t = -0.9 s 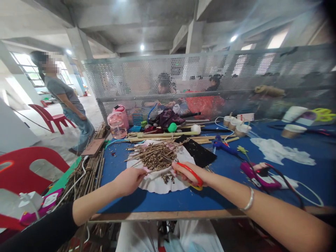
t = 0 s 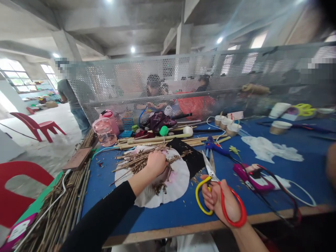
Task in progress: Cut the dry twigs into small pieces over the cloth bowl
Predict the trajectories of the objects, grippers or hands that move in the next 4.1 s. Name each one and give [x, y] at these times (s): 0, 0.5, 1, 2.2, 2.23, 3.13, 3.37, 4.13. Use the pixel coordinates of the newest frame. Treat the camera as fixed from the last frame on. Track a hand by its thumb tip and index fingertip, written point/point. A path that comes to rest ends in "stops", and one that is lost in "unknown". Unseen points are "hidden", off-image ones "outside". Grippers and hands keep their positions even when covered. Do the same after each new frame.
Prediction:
scissors with red and yellow handles: [216, 188] [215, 187] [215, 187] [208, 182] [207, 179] [186, 152] [189, 155] [179, 164]
small bunch of dry twigs: [143, 157] [143, 158] [140, 156] [136, 159] stops
left hand: [168, 162]/[163, 160] [166, 156]/[167, 158] [143, 167]/[142, 162] [155, 200]/[158, 195] [153, 198]/[157, 196] [124, 201]/[131, 189] [154, 169]/[153, 161] [151, 162]/[153, 167]
right hand: [219, 177]/[203, 178] [219, 178]/[203, 179] [219, 178]/[204, 178] [204, 176]/[198, 175] [202, 174]/[196, 174] [179, 146]/[183, 153] [183, 148]/[185, 153] [171, 163]/[172, 155]

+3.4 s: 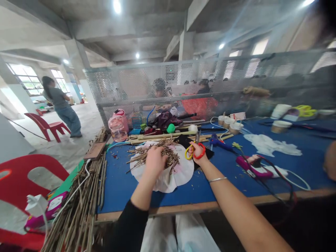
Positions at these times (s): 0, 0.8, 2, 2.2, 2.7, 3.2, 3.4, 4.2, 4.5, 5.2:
scissors with red and yellow handles: [196, 148] [188, 155] [178, 170] [178, 169] [178, 169] [177, 170] [177, 170] [178, 167] stops
thin dry twig: [160, 148] [160, 152] [162, 161] [162, 161] [161, 159] [162, 160] [162, 160] [161, 158] [163, 159] [164, 158]
left hand: [166, 158]/[164, 152] [162, 153]/[164, 157] [160, 158]/[161, 165] [160, 159]/[161, 165] [159, 155]/[159, 160] [161, 159]/[163, 163] [162, 159]/[162, 163] [158, 153]/[158, 156] [161, 158]/[161, 157] [163, 156]/[161, 157]
right hand: [190, 142]/[192, 147] [180, 154]/[180, 147] [170, 172]/[170, 164] [170, 170]/[172, 165] [170, 173]/[171, 157] [170, 173]/[170, 161] [170, 172]/[172, 164] [170, 171]/[171, 157] stops

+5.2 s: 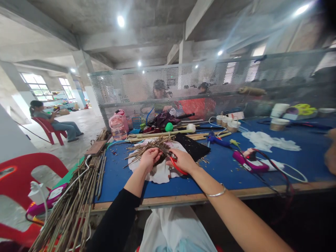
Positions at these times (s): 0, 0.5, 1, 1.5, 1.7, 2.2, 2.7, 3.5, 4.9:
scissors with red and yellow handles: [174, 160] [174, 161] [173, 162] [171, 162] [173, 162] [179, 145] [180, 152] [177, 152] [163, 164]
thin dry twig: hidden hidden hidden hidden hidden hidden [146, 149] [147, 149] [152, 172]
left hand: [160, 150]/[158, 150] [160, 150]/[160, 150] [155, 150]/[154, 146] [158, 151]/[157, 148] [159, 150]/[158, 149] [165, 143]/[167, 145] [147, 151]/[150, 150] [150, 138]/[151, 137] [157, 152]/[158, 154]
right hand: [166, 163]/[167, 151] [166, 161]/[167, 154] [166, 167]/[166, 152] [165, 165]/[165, 153] [165, 165]/[166, 157] [173, 147]/[171, 140] [171, 152]/[170, 147] [169, 152]/[169, 145] [160, 163]/[160, 156]

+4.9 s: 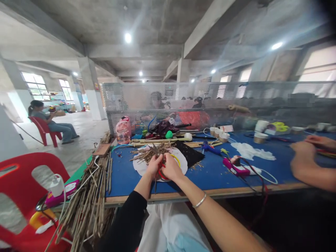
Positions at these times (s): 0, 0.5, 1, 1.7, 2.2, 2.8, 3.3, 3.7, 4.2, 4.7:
scissors with red and yellow handles: [166, 165] [165, 168] [164, 165] [166, 157] [166, 162] stops
thin dry twig: [156, 172] [156, 173] [155, 171] [157, 166] [163, 171] [166, 171] [164, 170] stops
left hand: [162, 154]/[161, 157] [163, 156]/[160, 159] [163, 157]/[160, 158] [157, 149]/[158, 150] [163, 154]/[162, 155] [162, 155]/[161, 157] [163, 157]/[161, 159] stops

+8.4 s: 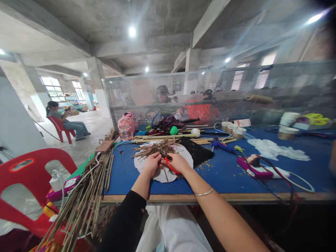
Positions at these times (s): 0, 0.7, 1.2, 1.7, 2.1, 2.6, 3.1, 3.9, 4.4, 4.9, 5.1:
scissors with red and yellow handles: [168, 162] [168, 162] [168, 162] [168, 163] [171, 161] [177, 151] [169, 159] stops
right hand: [161, 161]/[166, 161] [162, 161]/[165, 158] [161, 163]/[165, 156] [163, 163]/[166, 158] [164, 160]/[166, 155] [170, 149]/[170, 147] [164, 159]/[165, 148] [163, 160]/[164, 152] [163, 161]/[164, 151] [162, 160]/[162, 154] [162, 159]/[163, 156]

